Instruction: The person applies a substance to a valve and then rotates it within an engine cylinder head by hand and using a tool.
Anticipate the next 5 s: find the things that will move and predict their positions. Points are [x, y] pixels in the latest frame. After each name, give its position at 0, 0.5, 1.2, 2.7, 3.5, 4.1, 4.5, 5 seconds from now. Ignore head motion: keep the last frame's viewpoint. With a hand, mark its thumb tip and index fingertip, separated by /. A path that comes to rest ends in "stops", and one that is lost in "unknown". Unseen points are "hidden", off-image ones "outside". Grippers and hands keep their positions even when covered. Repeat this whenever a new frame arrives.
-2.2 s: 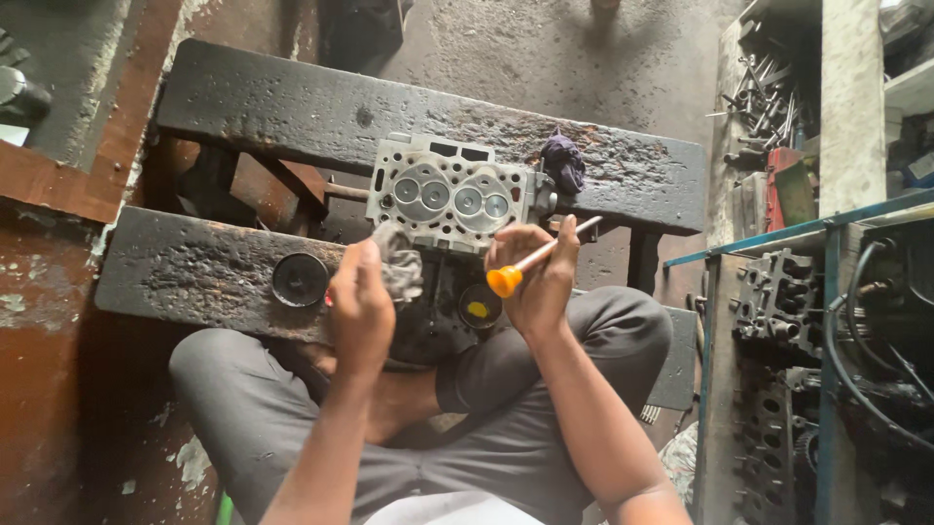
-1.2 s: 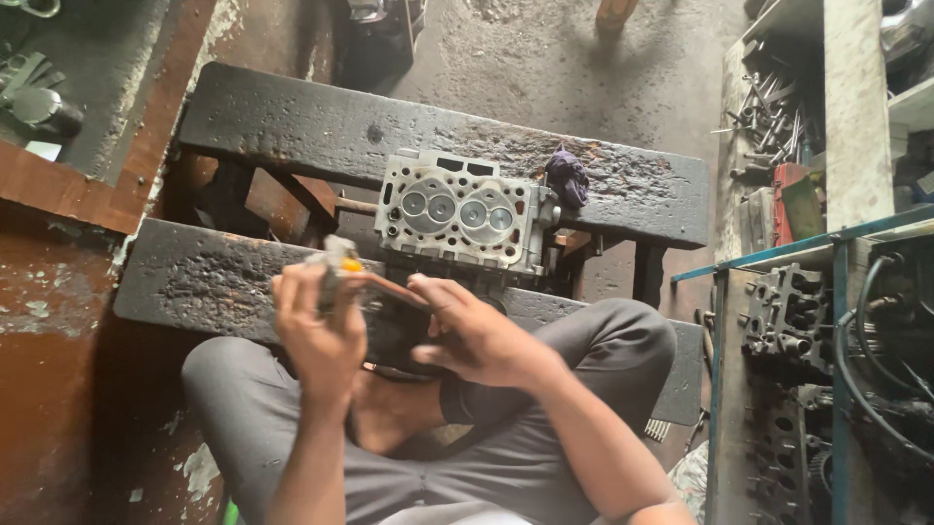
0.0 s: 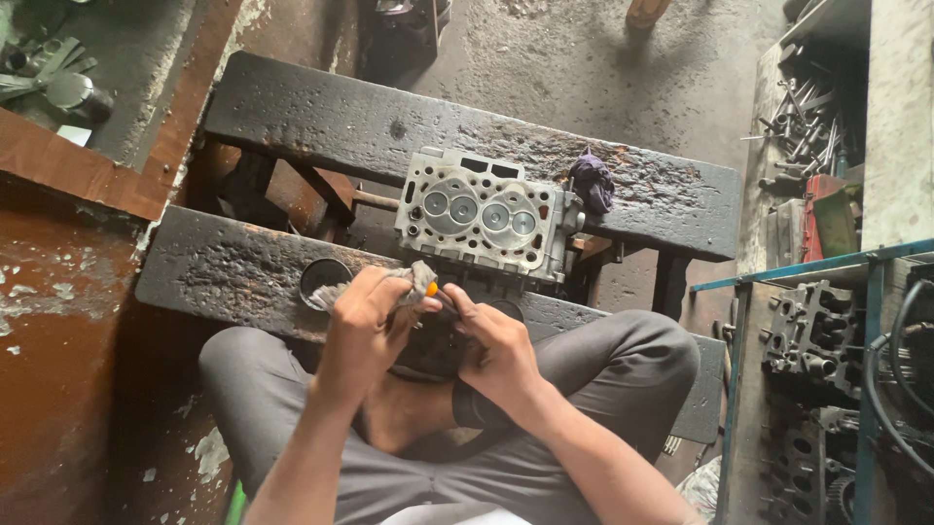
valve lapping stick with orange suction cup: [455, 308] [487, 284] [460, 319] [526, 289] [550, 219] [520, 188] [527, 186] [529, 184]
gray rag: [409, 283] [412, 284] [434, 299] [418, 325] [439, 327] [448, 324] [444, 323] [443, 333]
left hand: [426, 304]/[422, 290] [408, 286]/[414, 267] [438, 287]/[432, 265] [391, 269]/[411, 287] [452, 349]/[452, 317] [464, 340]/[456, 311] [455, 328]/[449, 312] [407, 498]/[422, 448]
right hand: [476, 346]/[450, 285] [500, 320]/[487, 282] [469, 321]/[449, 336] [489, 289]/[505, 283] [516, 228]/[517, 211] [497, 204]/[497, 192] [498, 199]/[506, 189] [499, 201]/[513, 191]

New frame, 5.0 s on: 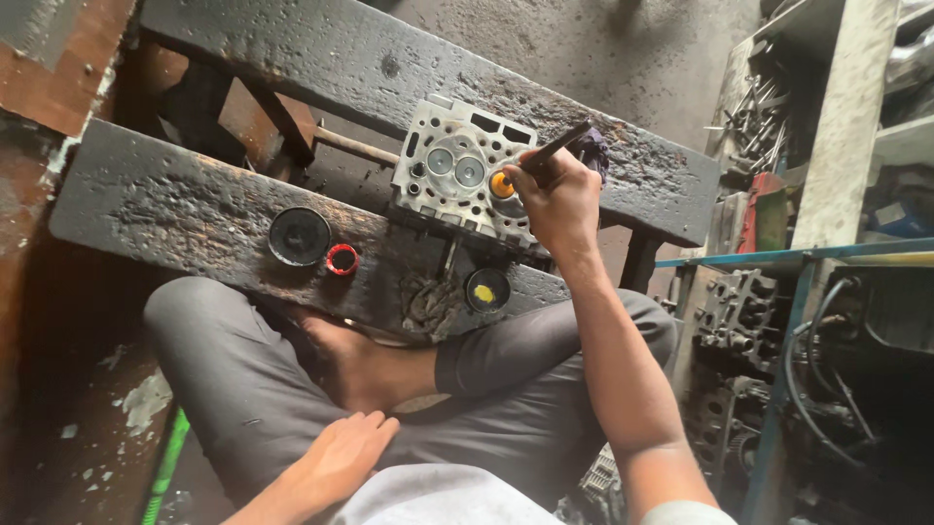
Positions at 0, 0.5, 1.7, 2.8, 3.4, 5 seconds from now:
valve lapping stick with orange suction cup: [541, 155] [543, 157] [532, 157] [524, 154] [511, 160] [496, 177]
left hand: [380, 467]/[399, 419] [385, 443]/[392, 412] [215, 298]/[143, 320] [195, 295]/[154, 302] [411, 206]/[391, 171] [460, 74]/[511, 22]
right hand: [508, 169]/[523, 159] [510, 169]/[527, 161] [554, 149]/[543, 144] [554, 104]/[542, 155] [536, 111]/[522, 166] [522, 158]/[539, 124]

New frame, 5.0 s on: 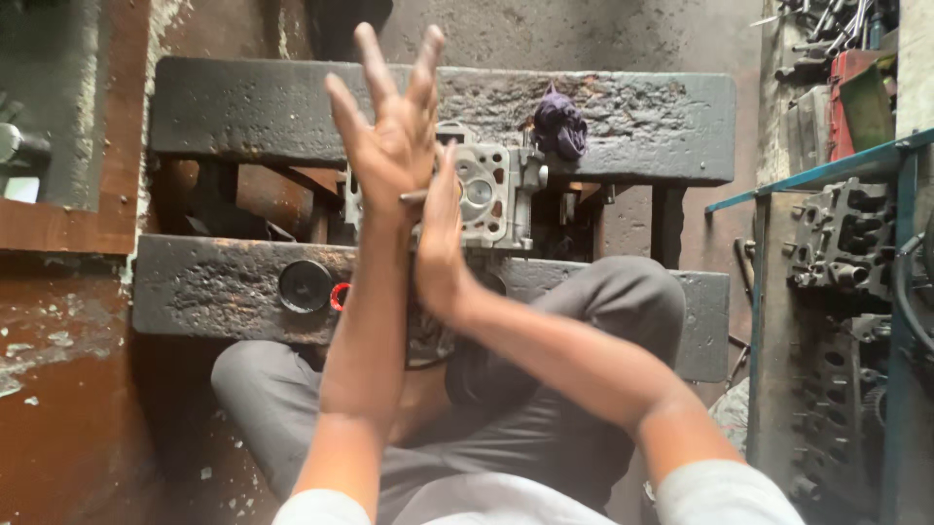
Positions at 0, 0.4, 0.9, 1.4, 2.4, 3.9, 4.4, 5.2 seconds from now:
valve lapping stick with orange suction cup: [429, 194] [436, 183] [428, 203] [431, 197] [429, 180] [458, 179] [454, 180] [459, 163]
left hand: [340, 123]/[378, 52] [391, 164]/[403, 90] [360, 128]/[389, 57] [371, 103]/[397, 19] [378, 307]/[357, 282] [363, 327]/[352, 290] [401, 309]/[368, 277] [459, 245]/[430, 218]
right hand: [451, 166]/[472, 121] [467, 149]/[486, 105] [451, 165]/[465, 119] [455, 157]/[469, 111] [426, 154]/[452, 194] [451, 185]/[453, 146] [461, 192]/[448, 141] [470, 182]/[456, 128]

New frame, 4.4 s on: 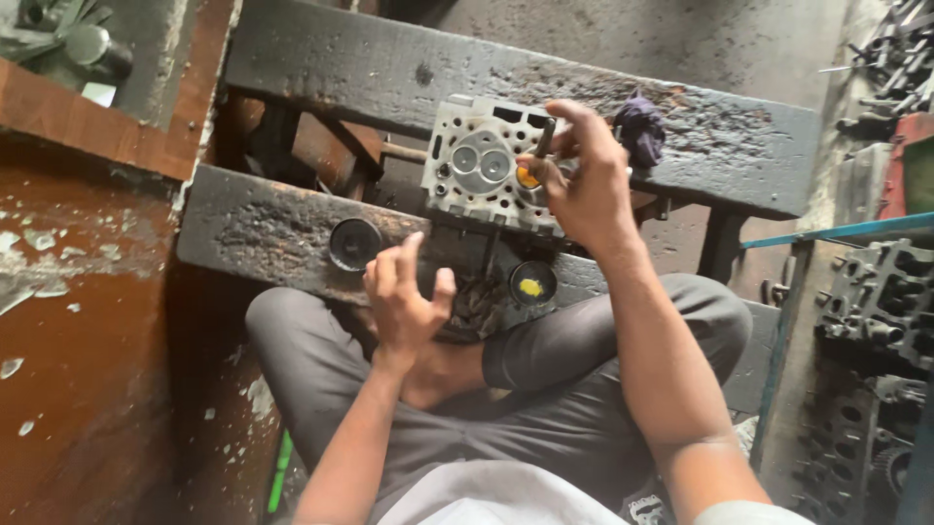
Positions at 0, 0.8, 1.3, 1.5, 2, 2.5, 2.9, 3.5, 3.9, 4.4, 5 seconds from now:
valve lapping stick with orange suction cup: [541, 147] [554, 130] [541, 140] [541, 146] [552, 143] [556, 137] [552, 139] [540, 148] [547, 155] [553, 173] [566, 170]
round metal engine valve: [528, 176] [542, 165] [533, 169] [536, 170] [544, 174] [549, 168] [546, 171] hidden hidden hidden hidden
left hand: [446, 272]/[420, 233] [523, 218]/[498, 185] [472, 313]/[467, 286] [474, 304]/[469, 294] [532, 246]/[515, 193] [525, 239]/[514, 186] [511, 231]/[520, 184] [495, 277]/[480, 262] [479, 307]/[467, 294] [555, 90]/[582, 25] [602, 228]/[562, 120]
right hand: [543, 162]/[549, 105] [556, 153]/[564, 92] [534, 157]/[568, 82] [536, 154]/[559, 96] [539, 156]/[542, 136] [541, 153]/[545, 131] [538, 157]/[543, 134] [533, 161]/[543, 129] [518, 181]/[548, 133] [600, 122]/[581, 87] [643, 76]/[655, 43]

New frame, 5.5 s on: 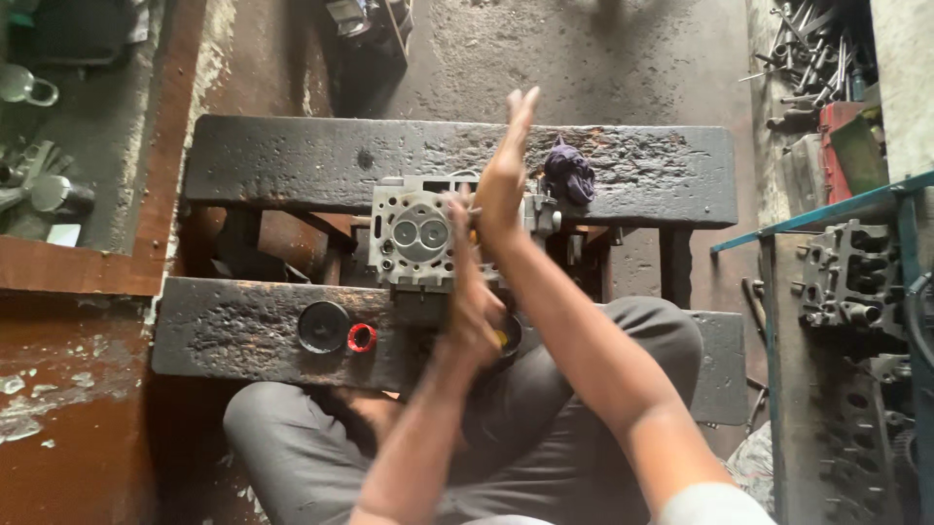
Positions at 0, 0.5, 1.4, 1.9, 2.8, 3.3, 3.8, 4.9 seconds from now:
valve lapping stick with orange suction cup: [474, 223] [447, 216] [455, 212] [432, 233] [463, 221] [442, 211] stops
left hand: [471, 291]/[445, 180] [379, 185]/[420, 126] [478, 202]/[447, 130] [424, 167]/[439, 123] [454, 366]/[446, 344] [460, 359]/[446, 341] [486, 379]/[496, 335] [491, 369]/[500, 335]
right hand: [519, 144]/[532, 107] [478, 185]/[503, 143] [486, 160]/[506, 125] [462, 184]/[479, 141] [463, 186]/[489, 222] [456, 197]/[443, 206] [497, 164]/[459, 178] [492, 161]/[460, 180]

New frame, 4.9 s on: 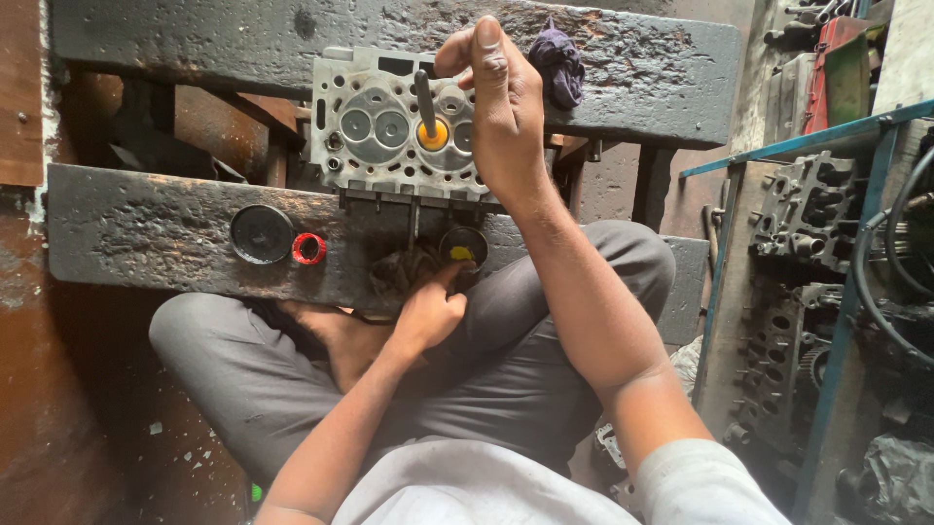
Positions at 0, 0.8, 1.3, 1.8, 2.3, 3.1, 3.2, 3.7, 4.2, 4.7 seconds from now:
round metal engine valve: [432, 136] [425, 146] [421, 153] stops
left hand: [458, 298]/[468, 262] [440, 294]/[465, 264] [414, 197]/[413, 131] [419, 195]/[411, 131] [419, 199]/[409, 133] [418, 190]/[418, 134] [420, 189]/[418, 134] [419, 185]/[418, 133] [423, 188]/[415, 131] [386, 242]/[372, 189]
right hand: [494, 36]/[444, 65] [409, 115]/[408, 82] [427, 123]/[416, 52] [419, 112]/[426, 66] [415, 112]/[419, 80] [415, 134]/[419, 69] [417, 131]/[406, 63] [416, 120]/[416, 89] [420, 114]/[406, 84] [428, 123]/[421, 54]

